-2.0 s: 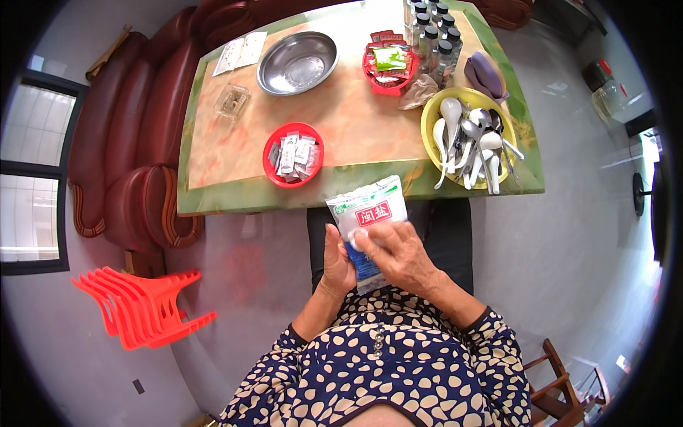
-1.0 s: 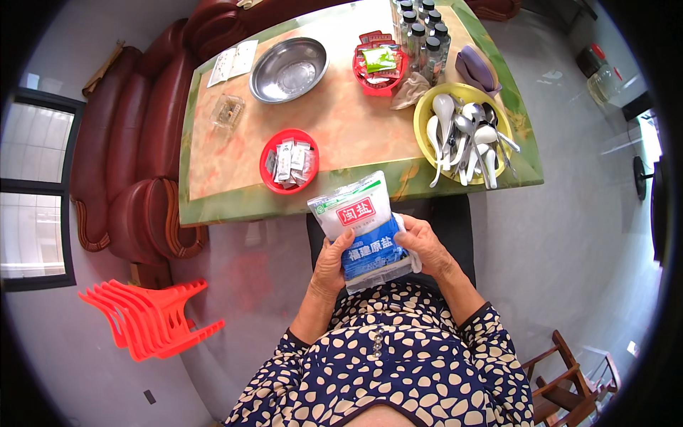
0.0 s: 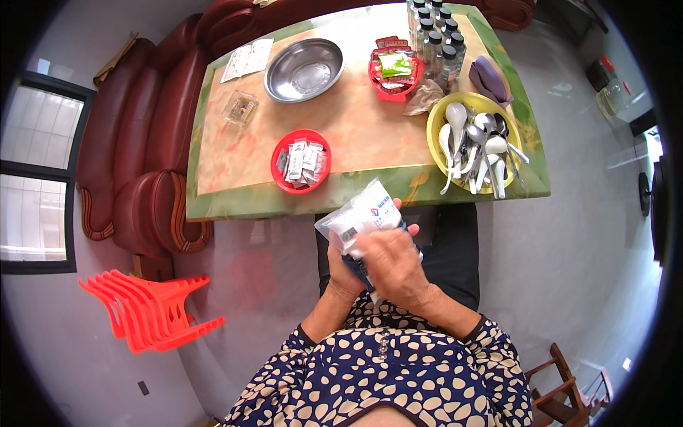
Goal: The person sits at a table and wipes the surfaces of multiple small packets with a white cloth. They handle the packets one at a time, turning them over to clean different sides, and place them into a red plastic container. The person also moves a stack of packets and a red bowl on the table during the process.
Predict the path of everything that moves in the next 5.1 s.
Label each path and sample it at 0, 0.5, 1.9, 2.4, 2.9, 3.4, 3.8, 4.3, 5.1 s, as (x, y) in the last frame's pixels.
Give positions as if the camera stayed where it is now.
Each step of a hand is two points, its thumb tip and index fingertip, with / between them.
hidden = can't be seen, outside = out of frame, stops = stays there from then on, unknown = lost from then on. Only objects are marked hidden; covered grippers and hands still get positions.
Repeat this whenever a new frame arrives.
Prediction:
white and blue salt bag: (363, 230) (362, 237) (385, 265) (378, 258) (376, 232) (370, 244) (373, 251) (358, 235) (364, 235)
small white cloth: (355, 251) (374, 203) (362, 231) (366, 208) (357, 262) (378, 243) (406, 205) (405, 259) (381, 263)
left hand: (328, 228)/(379, 198) (328, 224)/(371, 208) (368, 268)/(397, 243) (344, 223)/(381, 216) (344, 214)/(390, 204) (352, 248)/(376, 220) (352, 254)/(382, 218) (330, 235)/(364, 197) (344, 236)/(376, 196)
right hand: (371, 256)/(362, 238) (381, 228)/(373, 210) (377, 235)/(376, 229) (376, 222)/(371, 211) (371, 276)/(362, 268) (396, 250)/(387, 241) (406, 202)/(407, 193) (404, 259)/(399, 254) (399, 273)/(391, 265)

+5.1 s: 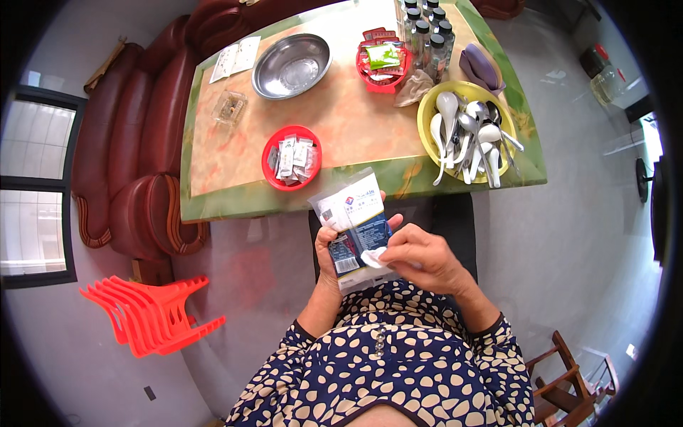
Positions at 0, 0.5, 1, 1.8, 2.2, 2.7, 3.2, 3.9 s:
white and blue salt bag: (356, 230) (364, 240) (370, 254) (347, 218) (339, 221) (356, 233) (362, 244) (291, 175)
small white cloth: (375, 257) (375, 219) (342, 216) (336, 263) (362, 250) (384, 231) (378, 202) (402, 227)
left hand: (336, 231)/(367, 189) (346, 248)/(370, 212) (364, 259)/(379, 225) (330, 212)/(355, 192) (322, 219)/(337, 194) (331, 230)/(353, 211) (345, 245)/(368, 221) (284, 170)/(289, 160)
right hand: (393, 267)/(385, 259) (389, 220)/(381, 207) (362, 224)/(354, 219) (354, 273)/(341, 264) (380, 252)/(371, 243) (391, 232)/(383, 227) (384, 212)/(380, 203) (404, 219)/(403, 217)

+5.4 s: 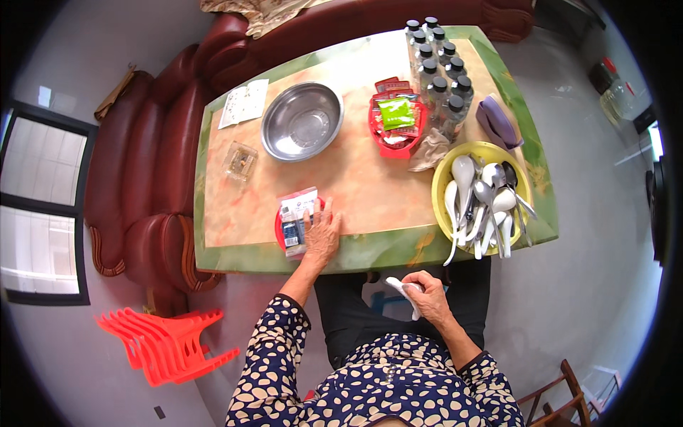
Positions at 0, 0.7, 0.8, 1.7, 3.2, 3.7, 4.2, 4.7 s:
small white cloth: (403, 292) (409, 297) (411, 295) (407, 304) (360, 246) (357, 249) (365, 246) (373, 243)
red oval plastic dish: (397, 125) (397, 125) (397, 125) (361, 209) (364, 223) (354, 227) (360, 225) (355, 194)
pile of red and green packets: (396, 113) (396, 113) (396, 113) (360, 196) (363, 209) (354, 208) (356, 207) hidden
left hand: (337, 226)/(339, 212) (373, 171)/(361, 169) (384, 158)/(378, 159) (350, 239)/(349, 232) (353, 245)/(348, 224) (344, 247)/(330, 223) (350, 246)/(340, 225) (355, 228)/(341, 201)
right hand: (405, 288)/(404, 284) (409, 291)/(408, 287) (412, 290)/(411, 287) (409, 301)/(407, 297) (367, 243)/(362, 218) (360, 248)/(355, 216) (358, 247)/(352, 221) (364, 227)/(360, 198)

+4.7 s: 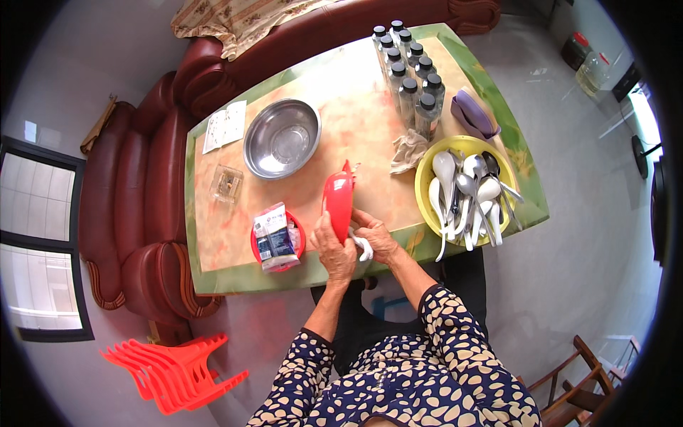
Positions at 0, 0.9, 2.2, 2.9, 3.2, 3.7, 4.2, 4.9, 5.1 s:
small white cloth: (364, 249) (385, 250) (381, 280) (394, 287) (397, 288) (400, 288) (397, 309) (408, 278) (396, 272)
red oval plastic dish: (338, 203) (364, 204) (314, 209) (267, 219) (303, 231) (299, 233) stops
small red seasoning packet: hidden hidden (352, 209) (352, 209) (352, 209) (352, 209) (357, 206) (329, 220) (369, 257)
left hand: (345, 237)/(327, 212) (364, 240)/(361, 209) (311, 237)/(295, 223) (275, 246)/(263, 235) (296, 254)/(285, 246) (295, 249)/(276, 246) (369, 218)/(345, 200) (328, 229)/(330, 219) (359, 266)/(363, 247)
right hand: (353, 234)/(346, 206) (387, 228)/(394, 205) (376, 267)/(370, 260) (389, 276)/(382, 269) (393, 278)/(386, 272) (396, 276)/(389, 273) (391, 308)/(382, 296) (401, 276)/(396, 264) (393, 261)/(388, 250)

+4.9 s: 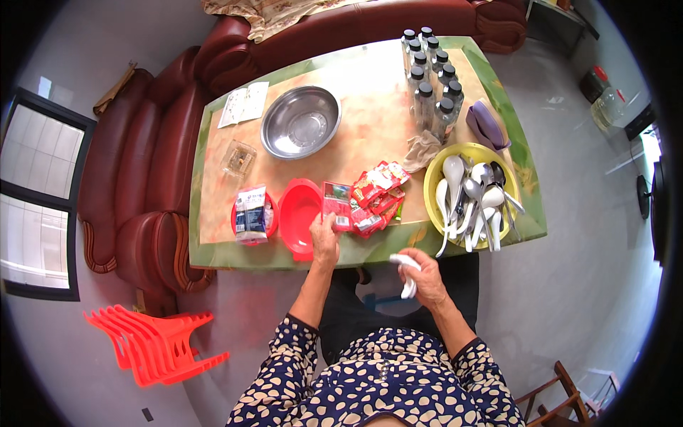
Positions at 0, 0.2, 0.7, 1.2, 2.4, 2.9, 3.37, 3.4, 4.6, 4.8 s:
small white cloth: (407, 271) (397, 262) (391, 258) (384, 254) (389, 254) (362, 292) (400, 299) (398, 299) (378, 261) (392, 267)
small red seasoning packet: (337, 206) (372, 244) (384, 255) (380, 283) (380, 279) (375, 271) (382, 274) (382, 273) (364, 275) (368, 275)
left hand: (335, 215)/(337, 206) (361, 252)/(367, 235) (353, 265)/(374, 255) (364, 273)/(382, 257) (361, 276)/(374, 259) (346, 272)/(369, 263) (368, 274)/(374, 257) (366, 274)/(368, 259) (339, 274)/(364, 256) (335, 273)/(363, 257)
right hand: (400, 268)/(396, 256) (395, 251)/(392, 239) (372, 286)/(369, 274) (387, 269)/(382, 252) (393, 272)/(391, 251) (372, 310)/(364, 293) (391, 271)/(385, 259) (391, 271)/(387, 258) (377, 282)/(382, 254) (391, 283)/(394, 260)

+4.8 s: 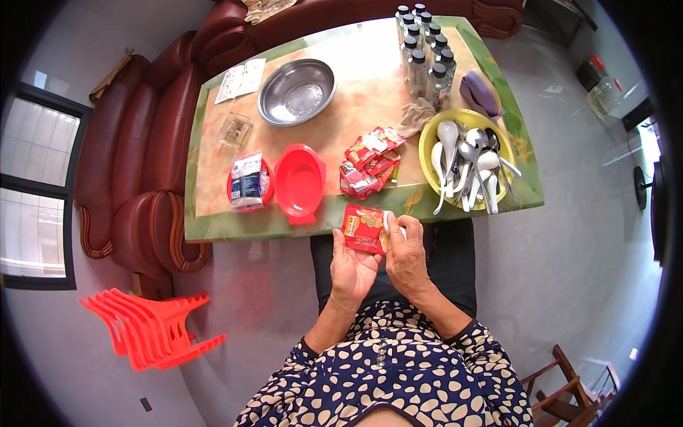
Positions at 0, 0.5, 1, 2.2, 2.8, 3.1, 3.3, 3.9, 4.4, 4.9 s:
small white cloth: (390, 223) (388, 218) (374, 242) (379, 255) (379, 238) (371, 228) (347, 232) (366, 221) (356, 261) (343, 257)
small red seasoning packet: (365, 230) (361, 225) (362, 228) (361, 239) (361, 244) (366, 248) (362, 221) (352, 239) (347, 237) (345, 234)
left hand: (331, 229)/(359, 213) (335, 221)/(350, 205) (343, 223)/(363, 207) (354, 232)/(363, 216) (357, 235)/(366, 221) (341, 229)/(370, 221) (332, 226)/(365, 216) (344, 233)/(347, 218) (335, 233)/(343, 221) (329, 231)/(339, 220)
right hand: (389, 241)/(391, 215) (398, 235)/(396, 216) (384, 252)/(376, 237) (392, 261)/(380, 247) (388, 255)/(380, 235) (380, 244)/(372, 223) (358, 254)/(350, 228) (379, 242)/(368, 220) (377, 274)/(362, 263) (359, 275)/(348, 257)

